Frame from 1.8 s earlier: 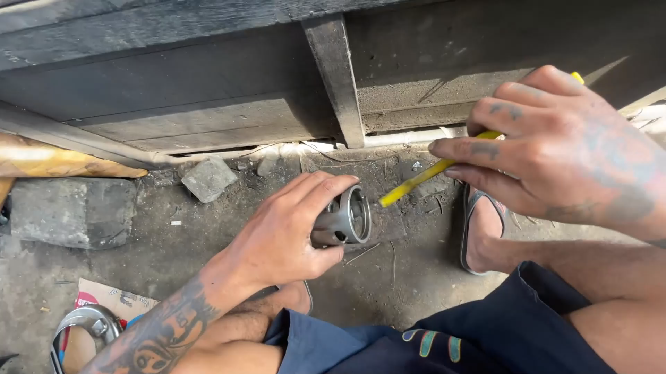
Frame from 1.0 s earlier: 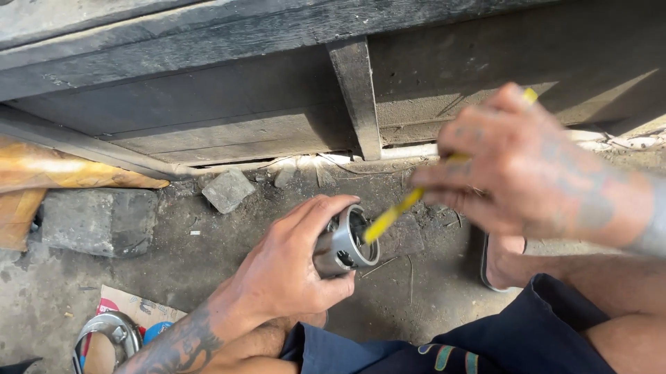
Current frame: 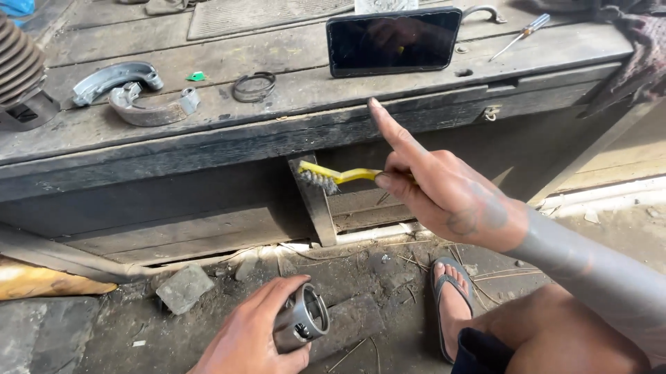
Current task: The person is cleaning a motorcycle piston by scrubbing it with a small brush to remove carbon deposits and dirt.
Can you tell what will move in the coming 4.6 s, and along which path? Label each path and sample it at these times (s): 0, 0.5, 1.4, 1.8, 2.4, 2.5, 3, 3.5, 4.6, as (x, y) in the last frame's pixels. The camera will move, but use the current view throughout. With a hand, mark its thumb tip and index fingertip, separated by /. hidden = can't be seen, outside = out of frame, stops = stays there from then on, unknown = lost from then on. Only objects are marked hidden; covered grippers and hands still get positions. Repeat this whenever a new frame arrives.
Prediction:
silver motorcycle piston: (300, 318) (301, 325) (280, 318) (282, 323) (272, 306) (276, 311) (280, 310) (287, 302) (280, 305)
small yellow wire brush: (369, 175) (348, 170) (351, 153) (357, 156) (354, 230) (347, 259) (350, 252) (354, 232) (363, 244)
left hand: (306, 351)/(310, 279) (311, 359)/(312, 287) (296, 350)/(286, 287) (296, 356)/(286, 290) (284, 334)/(273, 270) (287, 341)/(276, 277) (288, 326)/(281, 277) (301, 327)/(285, 266) (302, 337)/(281, 269)
right hand: (385, 182)/(377, 102) (368, 175)/(361, 89) (365, 152)/(366, 76) (369, 154)/(367, 124) (361, 244)/(346, 226) (353, 275)/(334, 260) (338, 269)/(330, 258) (355, 236)/(337, 237) (347, 253)/(344, 257)

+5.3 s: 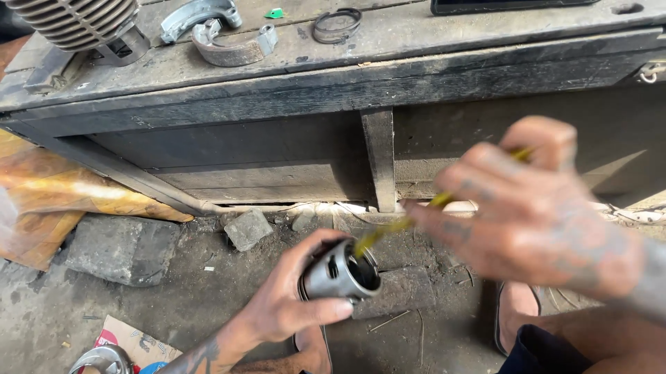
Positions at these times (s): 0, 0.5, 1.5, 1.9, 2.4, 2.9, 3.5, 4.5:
silver motorcycle piston: (339, 273) (345, 295) (344, 285) (337, 291) (335, 285) (339, 288) (336, 285) (337, 300)
small yellow wire brush: (440, 201) (429, 246) (456, 182) (420, 242) (444, 211) (426, 225) (415, 233) (446, 241)
left hand: (349, 311)/(362, 252) (344, 318)/(371, 278) (342, 302)/(359, 262) (331, 303)/(361, 273) (326, 286)/(354, 270) (334, 301)/(355, 275) (332, 297)/(350, 274) (326, 312)/(357, 265)
right hand: (403, 202)/(431, 226) (432, 264)/(408, 255) (428, 195)/(426, 193) (421, 252)/(397, 249) (404, 223)/(430, 241) (404, 225)/(401, 234) (408, 221)/(409, 225) (426, 261)/(415, 249)

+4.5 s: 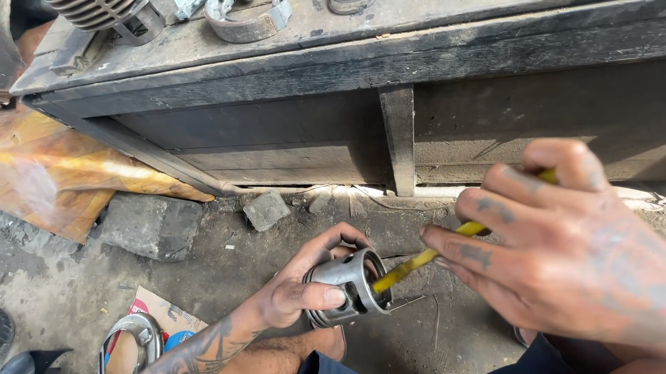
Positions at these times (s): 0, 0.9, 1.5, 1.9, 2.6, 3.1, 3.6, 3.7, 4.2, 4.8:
silver motorcycle piston: (349, 287) (345, 276) (340, 276) (350, 284) (333, 283) (336, 274) (339, 278) (337, 278) (344, 285) (340, 284)
small yellow wire brush: (465, 231) (439, 222) (445, 224) (443, 217) (482, 203) (442, 236) (447, 226) (447, 236) (447, 237) (440, 243)
left hand: (336, 299)/(371, 252) (333, 291)/(360, 242) (330, 292)/(354, 241) (341, 295)/(360, 249) (321, 298)/(349, 242) (326, 285)/(347, 236) (327, 287)/(352, 240) (327, 290)/(348, 240) (336, 300)/(354, 246) (327, 300)/(346, 241)
right hand: (443, 252)/(431, 238) (409, 219)/(470, 247) (442, 232)/(422, 224) (428, 214)/(423, 218) (464, 228)/(437, 206) (444, 263)/(403, 244) (400, 257)/(431, 259) (427, 268)/(404, 243) (418, 270)/(407, 250) (416, 276)/(392, 253)

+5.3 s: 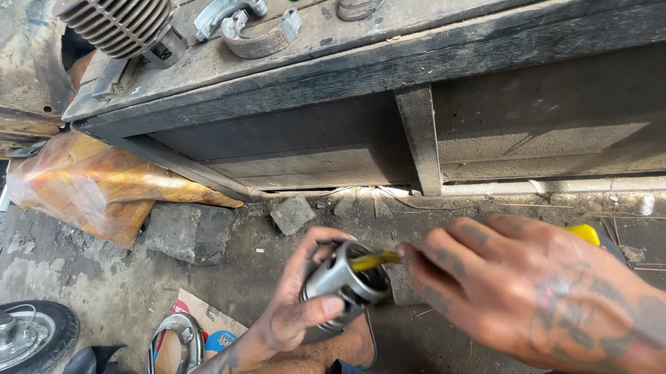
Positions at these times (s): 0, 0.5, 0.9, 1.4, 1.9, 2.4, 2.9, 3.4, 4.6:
silver motorcycle piston: (344, 285) (353, 290) (366, 284) (368, 280) (370, 281) (362, 285) (353, 275) (350, 275) (352, 253)
small yellow wire brush: (463, 249) (507, 220) (468, 233) (469, 226) (477, 228) (474, 231) (494, 162) (502, 162) (433, 191)
left hand: (336, 304)/(350, 244) (348, 326)/(352, 248) (370, 328)/(347, 249) (368, 324)/(349, 254) (368, 322)/(351, 259) (377, 321)/(358, 246) (372, 310)/(353, 239) (372, 314)/(340, 247) (335, 268)/(334, 198)
right hand: (441, 285)/(415, 248) (475, 241)/(448, 230) (446, 269)/(428, 253) (444, 263)/(429, 247) (465, 264)/(434, 245) (471, 259)/(436, 247) (487, 179)/(456, 184) (480, 180)/(468, 166) (433, 184)/(459, 212)

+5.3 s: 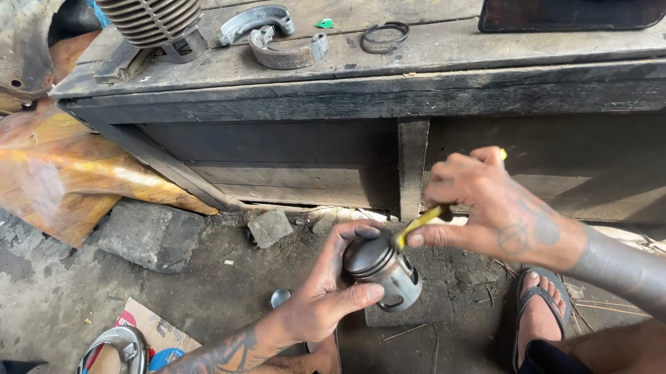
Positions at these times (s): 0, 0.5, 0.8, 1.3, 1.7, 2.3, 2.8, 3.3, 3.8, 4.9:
small yellow wire brush: (442, 208) (439, 209) (431, 232) (429, 229) (434, 210) (434, 219) (440, 214) (450, 207) (451, 209) (443, 203)
left hand: (376, 288)/(376, 236) (379, 285)/(377, 237) (377, 289)/(375, 240) (378, 287)/(376, 238) (373, 277)/(372, 232) (381, 285)/(381, 236) (383, 282)/(383, 238) (389, 279)/(387, 233) (388, 279)/(388, 233) (379, 273)/(381, 229)
right hand: (413, 250)/(433, 227) (407, 255)/(436, 228) (401, 276)/(428, 249) (394, 283)/(423, 252) (403, 251)/(439, 230) (405, 266)/(428, 242) (408, 260)/(433, 241) (417, 252)/(448, 233) (421, 249)/(449, 234) (413, 248)/(443, 222)

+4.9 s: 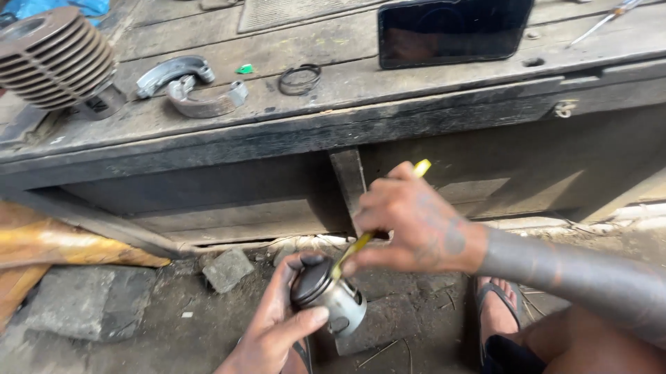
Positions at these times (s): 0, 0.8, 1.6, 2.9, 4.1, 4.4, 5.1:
silver motorcycle piston: (328, 296) (328, 302) (323, 297) (308, 314) (377, 326) (377, 324) (383, 332)
small yellow wire brush: (371, 230) (367, 254) (368, 245) (411, 181) (507, 287) (463, 352) (404, 311)
left hand: (321, 310)/(322, 261) (327, 319)/(327, 268) (323, 315)/(320, 265) (326, 347)/(298, 280) (392, 345)/(360, 304) (392, 342)/(368, 302) (394, 348)/(374, 303)
right hand: (347, 280)/(376, 247) (343, 315)/(370, 276) (341, 301)/(367, 266) (393, 192)/(436, 198) (518, 299)/(507, 293) (481, 370)/(456, 347) (406, 328)/(396, 306)

